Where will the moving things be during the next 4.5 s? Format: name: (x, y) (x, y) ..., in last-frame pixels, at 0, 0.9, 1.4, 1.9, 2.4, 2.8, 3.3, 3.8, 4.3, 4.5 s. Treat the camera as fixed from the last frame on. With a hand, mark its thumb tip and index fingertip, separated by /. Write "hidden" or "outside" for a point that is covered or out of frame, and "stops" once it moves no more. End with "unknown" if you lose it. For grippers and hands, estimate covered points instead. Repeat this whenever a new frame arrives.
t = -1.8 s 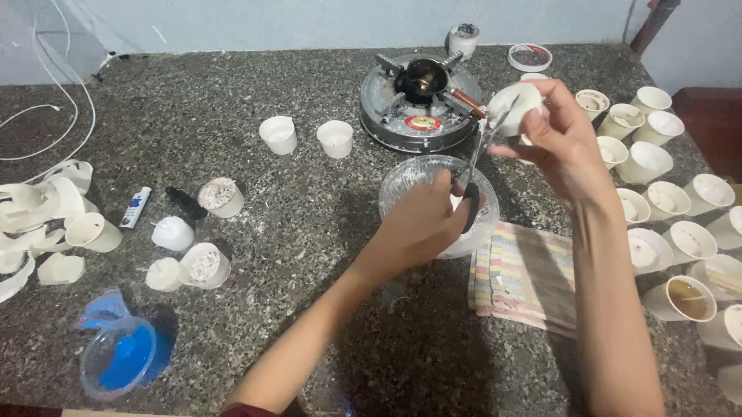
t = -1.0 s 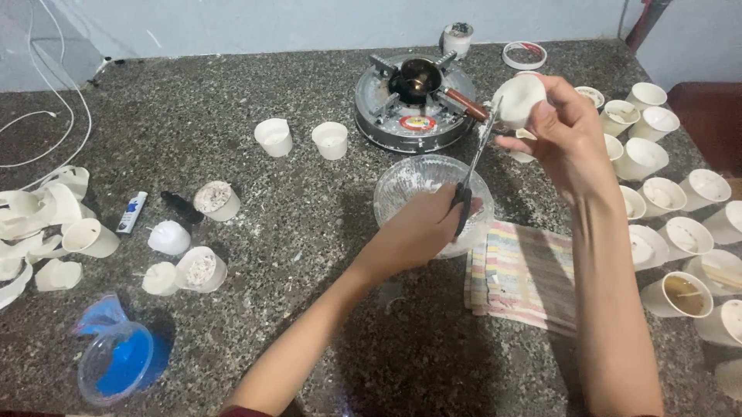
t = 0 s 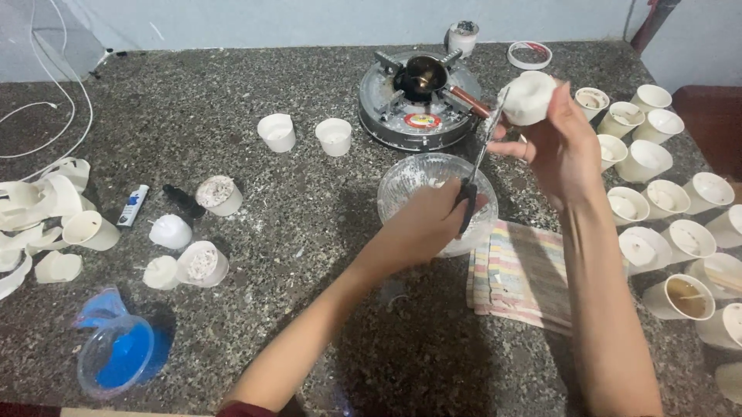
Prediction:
black-handled scissors: (474, 171) (472, 172) (470, 165) (473, 174) (454, 184) (453, 202) (447, 199) (441, 201) (438, 200) (427, 193)
round white wax candle: (527, 97) (518, 107) (511, 109) (520, 109) (498, 116) (499, 131) (495, 162) (479, 152) (473, 174) (479, 178)
left hand: (471, 197)/(461, 215) (463, 199)/(457, 200) (462, 211)/(462, 184) (463, 195)/(459, 197) (462, 194)/(478, 220) (461, 218)/(461, 239) (454, 216)/(451, 243) (436, 220)/(442, 240) (439, 223)/(432, 221) (433, 215)/(430, 235)
right hand: (562, 86)/(515, 86) (558, 87)/(513, 85) (552, 86)/(489, 99) (553, 85)/(497, 100) (535, 92)/(489, 109) (529, 110)/(500, 123) (525, 138)/(478, 160) (509, 139)/(477, 150) (484, 160)/(478, 167) (459, 175)/(474, 184)

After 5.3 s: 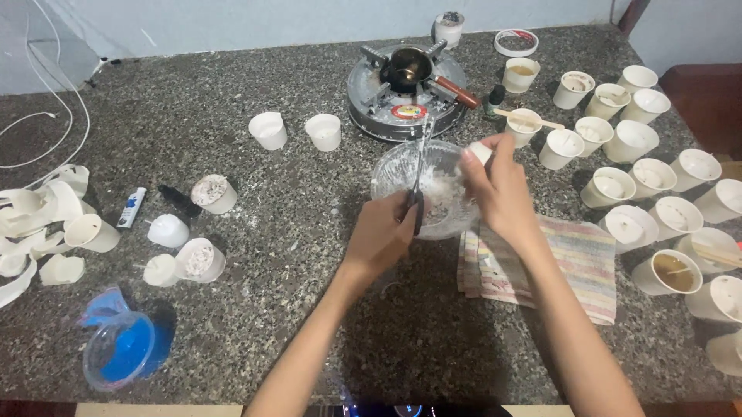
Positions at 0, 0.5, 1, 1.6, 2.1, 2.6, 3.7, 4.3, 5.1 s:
black-handled scissors: (417, 183) (420, 190) (430, 188) (445, 201) (445, 204) (447, 208) (450, 213) (448, 209) (448, 205)
round white wax candle: (478, 153) (484, 157) (499, 147) (478, 155) (486, 155) (487, 152) (500, 148) (491, 149) (487, 144)
clear bowl with wax shavings: (427, 189) (437, 192) (443, 211) stops
left hand: (421, 205)/(418, 226) (423, 206)/(426, 231) (426, 210)/(433, 226) (447, 233)/(436, 230) (444, 231)/(443, 236) (442, 235)/(440, 236) (455, 229)/(450, 257) (444, 236)/(443, 233) (446, 230)/(446, 237)
right hand: (459, 155)/(473, 154) (487, 140)/(482, 146) (522, 122)/(496, 132) (489, 144)/(485, 142) (511, 138)/(491, 138) (496, 149)/(500, 135) (538, 134)/(498, 132) (506, 146)/(505, 132) (488, 158)/(510, 137)

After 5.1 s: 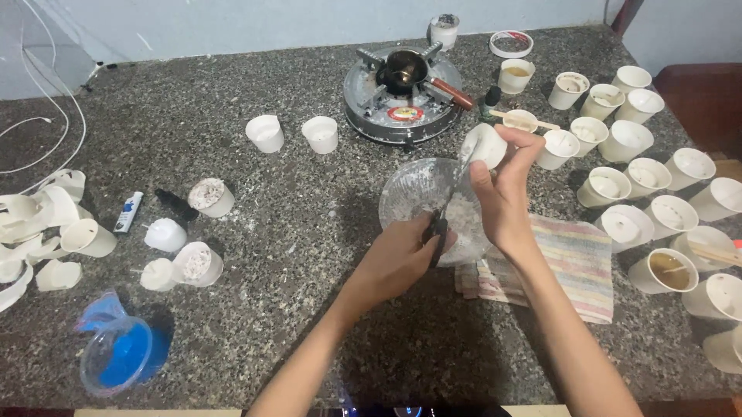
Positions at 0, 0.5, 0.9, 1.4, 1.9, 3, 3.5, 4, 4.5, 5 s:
black-handled scissors: (445, 206) (448, 212) (443, 208) (446, 210) (443, 206) (446, 204) (445, 207) (445, 204) (432, 198) (439, 202)
round white wax candle: (483, 146) (499, 140) (479, 148) (489, 144) (487, 146) (494, 151) (484, 157) (502, 152) (487, 150) (481, 153)
left hand: (444, 231)/(443, 238) (454, 229)/(449, 254) (448, 223)/(445, 244) (448, 225)/(444, 254) (434, 230)/(439, 234) (437, 242)/(435, 240) (434, 236)/(431, 228) (432, 249)/(437, 228) (446, 224)/(439, 241) (437, 238)/(429, 238)
right hand: (484, 159)/(506, 138) (517, 139)/(518, 122) (473, 163)/(497, 141) (493, 148)/(504, 130) (508, 144)/(501, 129) (529, 139)/(486, 138) (521, 143)/(491, 146) (530, 131)/(481, 143) (508, 144)/(471, 153) (501, 150)/(492, 157)

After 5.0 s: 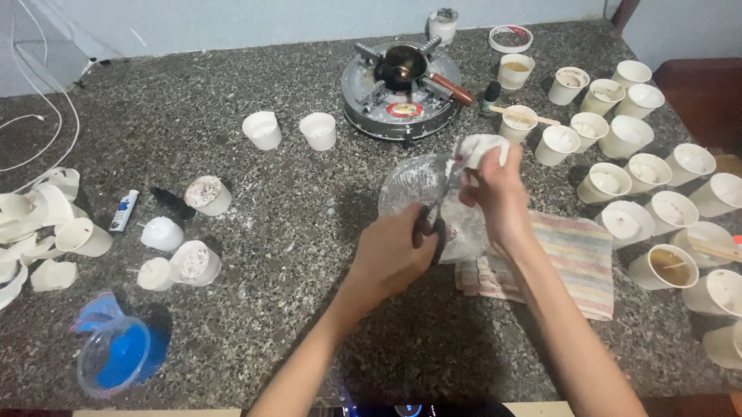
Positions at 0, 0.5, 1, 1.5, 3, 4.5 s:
left hand: (438, 236)/(429, 236) (428, 232)/(425, 223) (440, 236)/(434, 234) (450, 226)/(449, 250) (440, 232)/(443, 247) (439, 230)/(441, 234)
right hand: (502, 147)/(493, 154) (489, 152)/(487, 150) (473, 157)/(494, 149) (501, 144)/(506, 138) (476, 153)/(487, 136) (504, 143)/(500, 134)

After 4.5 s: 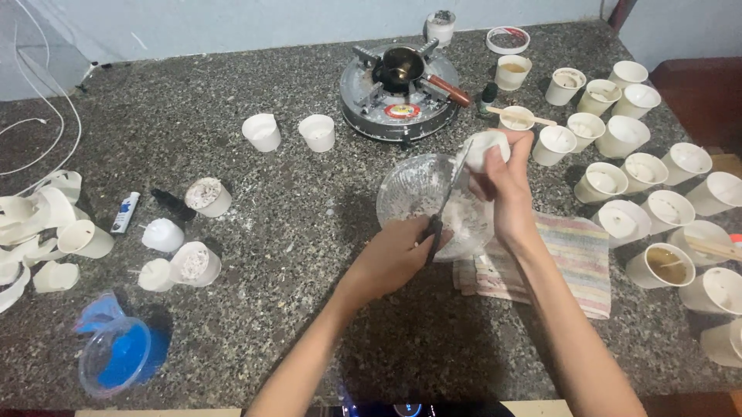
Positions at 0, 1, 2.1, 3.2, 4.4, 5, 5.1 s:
left hand: (436, 229)/(439, 234) (434, 232)/(431, 233) (440, 236)/(433, 231) (433, 232)/(427, 231) (430, 229)/(427, 217) stops
right hand: (498, 143)/(495, 134) (505, 144)/(483, 137) (497, 149)/(482, 152) (510, 146)/(483, 140) (520, 139)/(466, 144) (528, 138)/(473, 145) (529, 138)/(476, 146)

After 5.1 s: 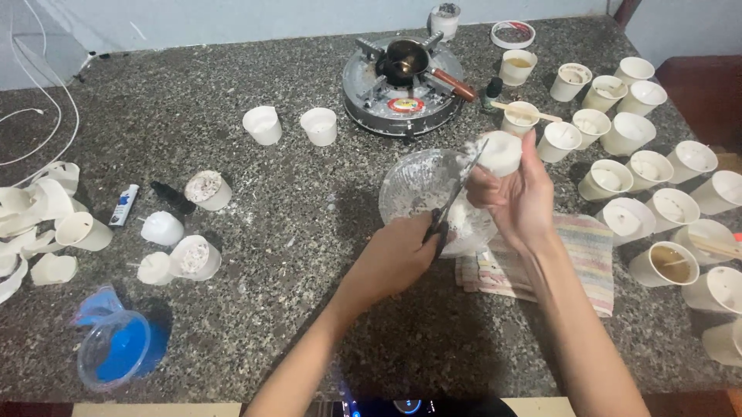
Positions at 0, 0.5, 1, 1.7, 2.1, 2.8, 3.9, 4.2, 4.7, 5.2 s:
left hand: (437, 232)/(431, 211) (443, 233)/(435, 230) (441, 230)/(435, 217) (437, 233)/(432, 228) (435, 228)/(427, 215) (435, 231)/(429, 213) (444, 238)/(436, 227) (442, 235)/(434, 231) (443, 233)/(437, 220) (444, 237)/(435, 224)
right hand: (537, 134)/(482, 142) (529, 141)/(490, 136) (548, 130)/(488, 138) (533, 138)/(512, 123) (541, 134)/(516, 121) (548, 135)/(508, 126) (532, 139)/(494, 130) (526, 146)/(493, 134) (545, 131)/(497, 127) (520, 143)/(494, 129)

